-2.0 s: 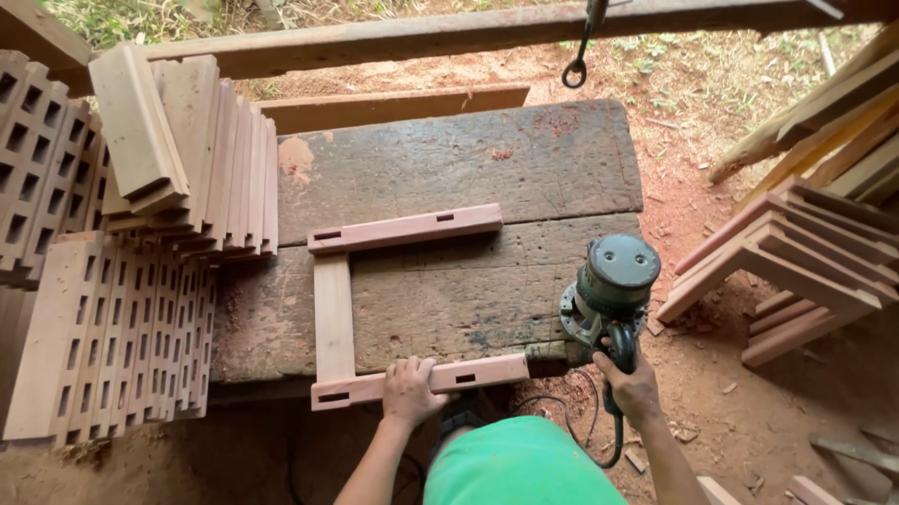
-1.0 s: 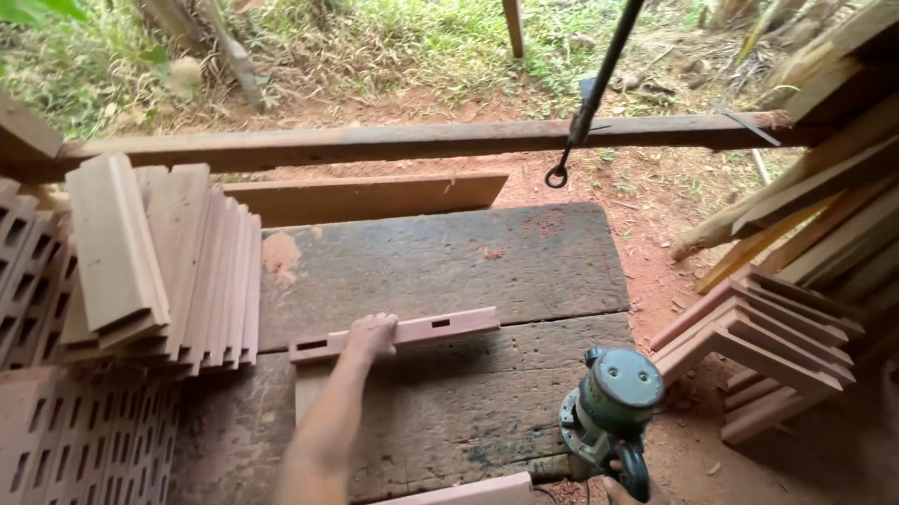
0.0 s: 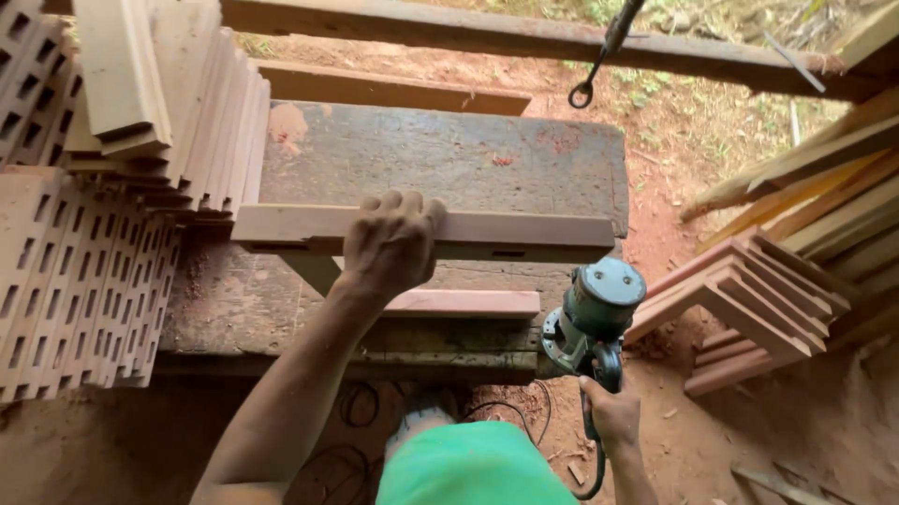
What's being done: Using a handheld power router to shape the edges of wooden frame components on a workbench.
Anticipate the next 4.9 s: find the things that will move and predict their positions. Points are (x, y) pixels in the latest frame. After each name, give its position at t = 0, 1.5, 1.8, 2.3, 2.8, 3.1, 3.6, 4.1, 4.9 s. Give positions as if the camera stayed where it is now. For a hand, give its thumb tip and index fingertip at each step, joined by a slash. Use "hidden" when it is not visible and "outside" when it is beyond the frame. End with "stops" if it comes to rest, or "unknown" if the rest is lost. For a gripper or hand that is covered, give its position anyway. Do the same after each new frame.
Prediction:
green handheld power router: (593, 317) (563, 267) (558, 262) (555, 252) (550, 244) (551, 242) (556, 251) (576, 296) (606, 342)
U-shaped wooden frame: (312, 269) (324, 219) (325, 220) (328, 227) (327, 231) (325, 231) (319, 226) (317, 224) (334, 219)
left hand: (431, 208)/(417, 223) (479, 172)/(465, 152) (482, 177)/(469, 148) (490, 170)/(483, 118) (494, 167)/(488, 125) (482, 162)/(473, 136) (487, 171)/(471, 123) (468, 149)/(454, 156) (438, 150)/(447, 144)
right hand: (586, 382)/(592, 368) (572, 329)/(574, 321) (565, 324)/(568, 315) (561, 315)/(565, 305) (557, 306)/(559, 295) (556, 304)/(559, 294) (556, 318)/(560, 308) (582, 375)/(589, 356) (608, 410)/(607, 399)

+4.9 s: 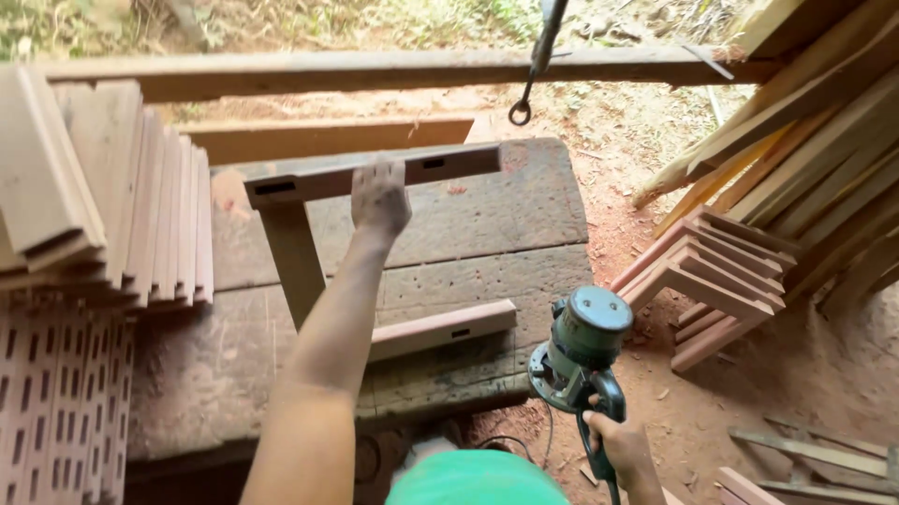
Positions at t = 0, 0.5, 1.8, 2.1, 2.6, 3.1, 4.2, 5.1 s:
green handheld power router: (580, 348) (591, 339) (561, 316) (526, 286) (512, 262) (504, 251) (502, 239) (510, 248)
U-shaped wooden frame: (295, 264) (331, 264) (260, 276) (263, 277) (265, 266) (264, 263) (268, 268) hidden
left hand: (392, 183)/(400, 176) (433, 321)/(424, 304) (411, 191)/(375, 184) (410, 191)/(373, 183) (395, 166)/(383, 166) (403, 174)/(383, 155) (408, 174)/(397, 161) unknown
right hand: (593, 416)/(590, 405) (602, 409)/(599, 397) (568, 389)/(570, 371) (540, 355)/(545, 336) (533, 320)/(535, 312) (524, 313)/(525, 303) (520, 298)/(521, 288) (516, 319)/(519, 303)

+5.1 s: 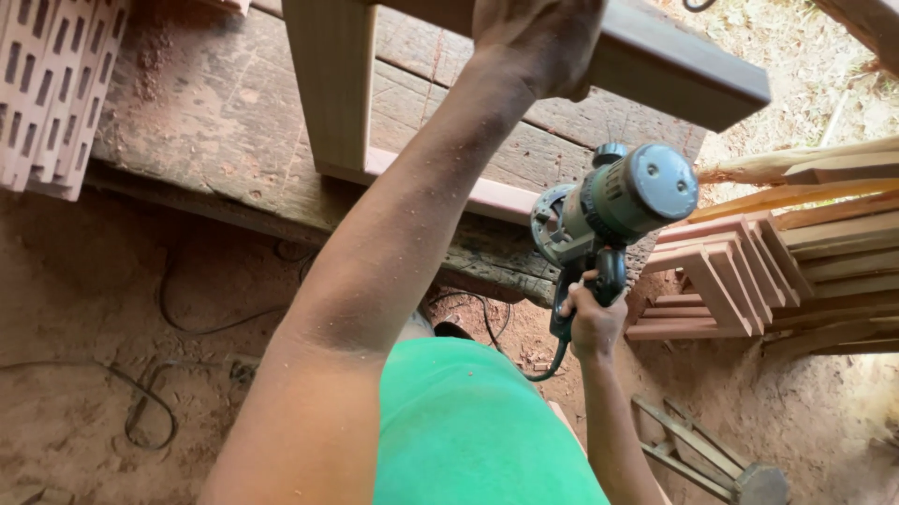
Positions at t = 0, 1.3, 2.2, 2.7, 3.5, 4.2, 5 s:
green handheld power router: (608, 213) (613, 311) (628, 308) (622, 300) (610, 300) (638, 329) (615, 286)
U-shaped wooden frame: hidden (362, 55) (425, 327) (409, 348) (394, 286) (382, 250) (352, 234)
right hand: (574, 289)/(587, 275) (589, 378)/(590, 367) (604, 383)/(606, 373) (599, 374)/(601, 370) (587, 366)/(597, 357) (613, 427)/(621, 400) (605, 372)/(610, 359)

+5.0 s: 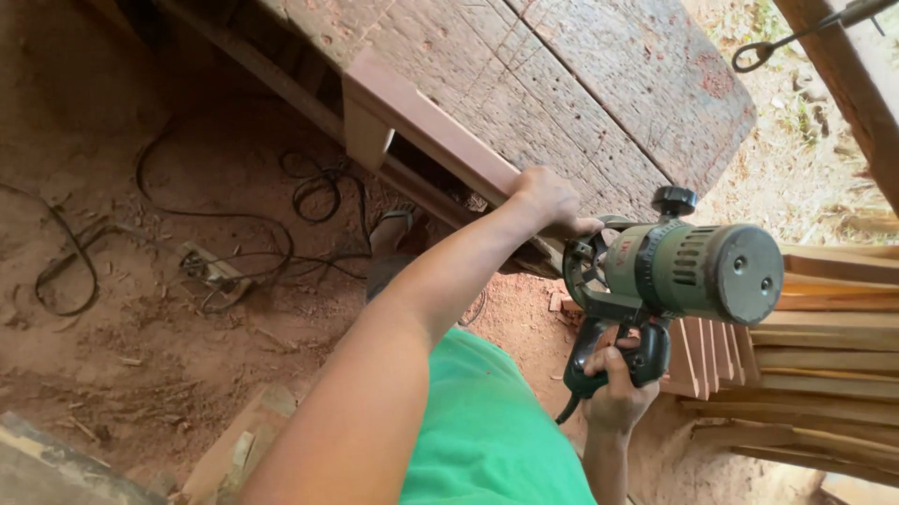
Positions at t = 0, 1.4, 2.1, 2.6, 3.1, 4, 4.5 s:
green handheld power router: (660, 275) (657, 254) (662, 237) (670, 248) (678, 250) (667, 273) (603, 374)
U-shaped wooden frame: (407, 126) (402, 122) (398, 119) (408, 119) (415, 117) (430, 106) (449, 152)
left hand: (601, 226)/(549, 207) (601, 209)/(551, 208) (597, 203)/(548, 209) (601, 197)/(564, 189) (611, 196)/(569, 186) (612, 206)/(563, 201) (561, 246)/(546, 212)
right hand: (612, 351)/(623, 341) (605, 334)/(618, 322) (625, 328)/(637, 314) (607, 324)/(623, 317) (605, 323)/(621, 314) (598, 349)/(616, 330) (561, 436)/(569, 426)

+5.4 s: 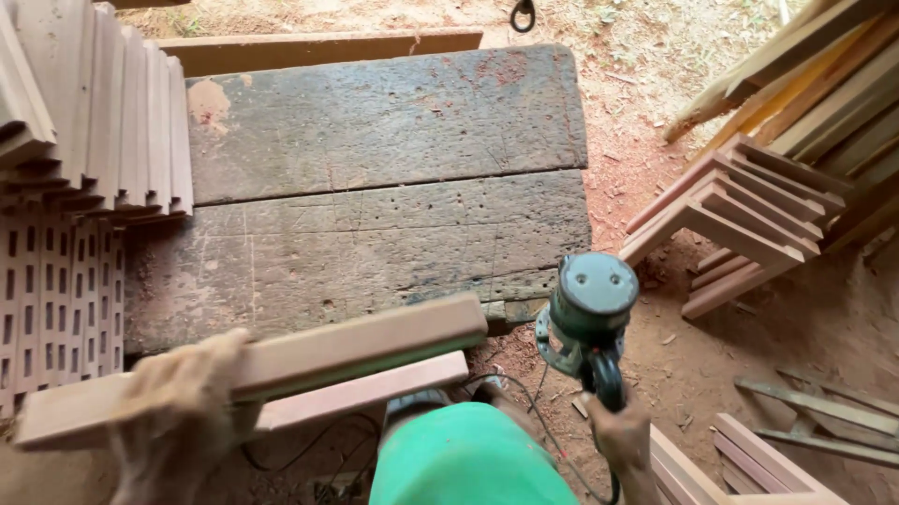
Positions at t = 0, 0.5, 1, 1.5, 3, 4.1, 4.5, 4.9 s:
green handheld power router: (587, 317) (573, 279) (588, 283) (577, 268) (570, 251) (539, 259) (525, 234) (519, 218)
U-shaped wooden frame: (281, 372) (209, 357) (259, 307) (234, 280) (386, 350) (332, 298) (319, 295) (314, 297)
left hand: (254, 367)/(235, 330) (229, 239)/(211, 213) (279, 192)/(277, 178) (395, 336)/(377, 297) (406, 336)/(390, 346) (472, 254)/(437, 260) (463, 240)/(433, 242) (451, 236)/(430, 245)
right hand: (584, 401)/(589, 388) (571, 352)/(576, 342) (583, 353)/(584, 344) (573, 336)/(574, 329) (571, 325)/(575, 315) (561, 354)/(562, 327) (551, 313)/(555, 300) (548, 301)/(553, 288)

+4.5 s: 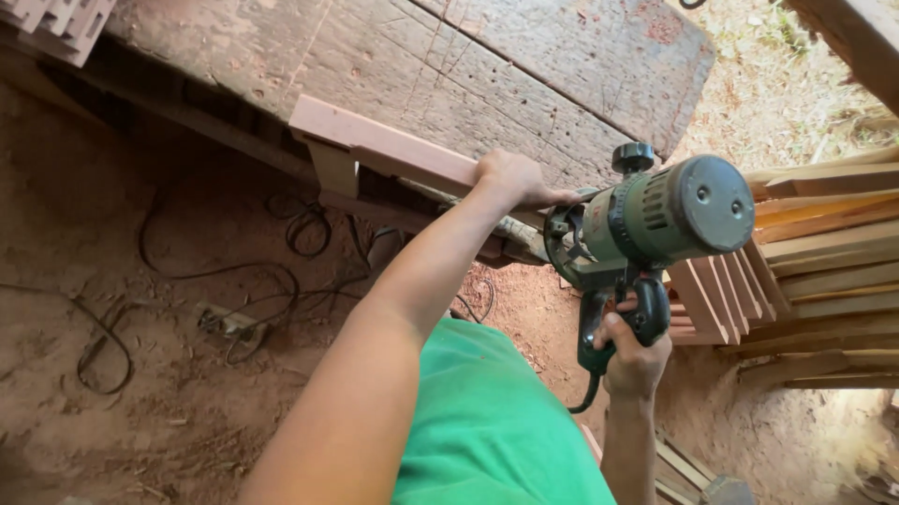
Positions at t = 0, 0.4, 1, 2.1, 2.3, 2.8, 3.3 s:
green handheld power router: (639, 229) (641, 210) (643, 202) (646, 193) (649, 200) (645, 204) (646, 194)
left hand: (580, 196)/(524, 180) (574, 184)/(524, 180) (570, 175)/(528, 179) (567, 169)/(527, 175) (572, 170)/(529, 174) stops
right hand: (612, 315)/(623, 305) (613, 302)/(624, 293) (610, 291)/(622, 284) (614, 288)/(626, 279) (607, 293)/(620, 284) (599, 292)/(613, 283) (604, 287)/(616, 275)

